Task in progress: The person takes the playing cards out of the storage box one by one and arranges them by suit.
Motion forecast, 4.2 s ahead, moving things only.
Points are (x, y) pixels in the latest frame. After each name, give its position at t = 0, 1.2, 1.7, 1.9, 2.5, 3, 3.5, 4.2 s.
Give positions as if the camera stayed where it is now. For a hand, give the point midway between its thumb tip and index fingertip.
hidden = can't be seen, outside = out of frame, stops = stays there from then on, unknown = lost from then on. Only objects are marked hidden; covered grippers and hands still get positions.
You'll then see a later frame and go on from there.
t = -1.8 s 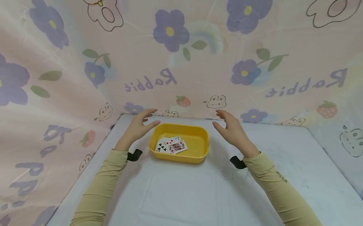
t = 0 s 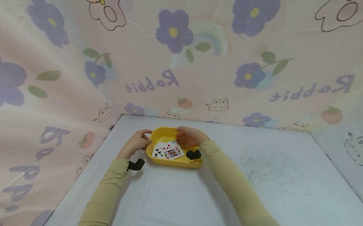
ten of diamonds card: (171, 146) (178, 146) (199, 138) (210, 133) (214, 139) stops
right hand: (177, 134) (181, 140) (202, 128) (214, 125) (221, 133) (220, 133) (225, 130) (179, 128)

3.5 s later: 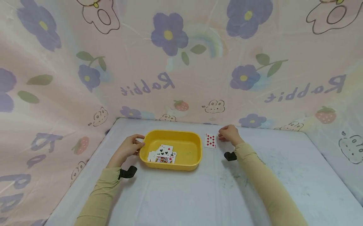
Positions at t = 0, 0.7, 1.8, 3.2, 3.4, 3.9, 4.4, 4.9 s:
nine of diamonds card: (168, 149) (168, 149) (166, 151) (167, 150) (166, 149) (166, 149) (177, 143) (195, 134)
right hand: (222, 132) (176, 130) (169, 151) (170, 151) (169, 151) (167, 150) (182, 139) (204, 135)

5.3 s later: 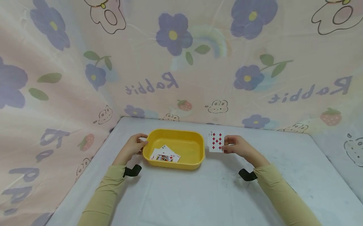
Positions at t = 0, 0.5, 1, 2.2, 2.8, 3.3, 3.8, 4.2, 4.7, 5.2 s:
nine of diamonds card: (216, 142) (216, 157) (215, 160) (213, 163) stops
three of hearts card: hidden hidden hidden hidden hidden hidden hidden (169, 153) (173, 149) (186, 136)
right hand: (224, 147) (224, 161) (223, 163) (215, 144) (175, 136) (169, 145) (168, 152) (171, 153) (179, 146) (191, 133)

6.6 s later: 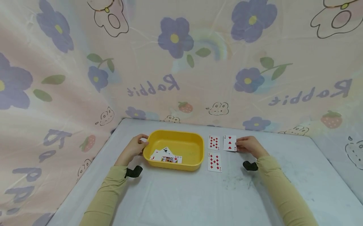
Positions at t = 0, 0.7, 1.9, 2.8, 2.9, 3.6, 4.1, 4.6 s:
ace of spades card: hidden hidden hidden hidden hidden hidden (166, 153) (170, 143)
right hand: (238, 143) (238, 144) (239, 144) (192, 127) (185, 130) (172, 152) (173, 154) (180, 148)

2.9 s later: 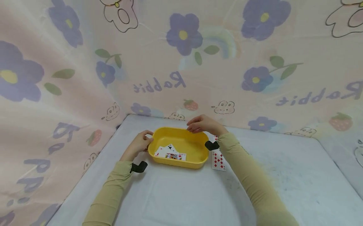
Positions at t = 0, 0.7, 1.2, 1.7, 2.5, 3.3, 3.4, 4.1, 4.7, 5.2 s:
ace of spades card: hidden hidden (171, 150) (175, 141) (189, 125) (229, 133) (233, 135) (251, 144) (251, 147) (250, 148)
right hand: (190, 128) (177, 150) (177, 152) (185, 146) (195, 133) (237, 141) (239, 143) (259, 151) (259, 154) (262, 153)

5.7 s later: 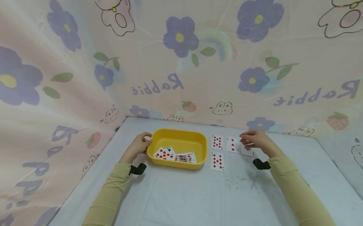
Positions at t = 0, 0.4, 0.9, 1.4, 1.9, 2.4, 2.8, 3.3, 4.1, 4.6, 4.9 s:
six of hearts card: hidden hidden hidden hidden hidden (176, 148) (180, 138) (199, 129) (229, 141) (237, 159) (236, 163)
right hand: (243, 137) (202, 130) (174, 143) (170, 151) (173, 152) (179, 145) (187, 139) (207, 131) (237, 145) (245, 164) (245, 168)

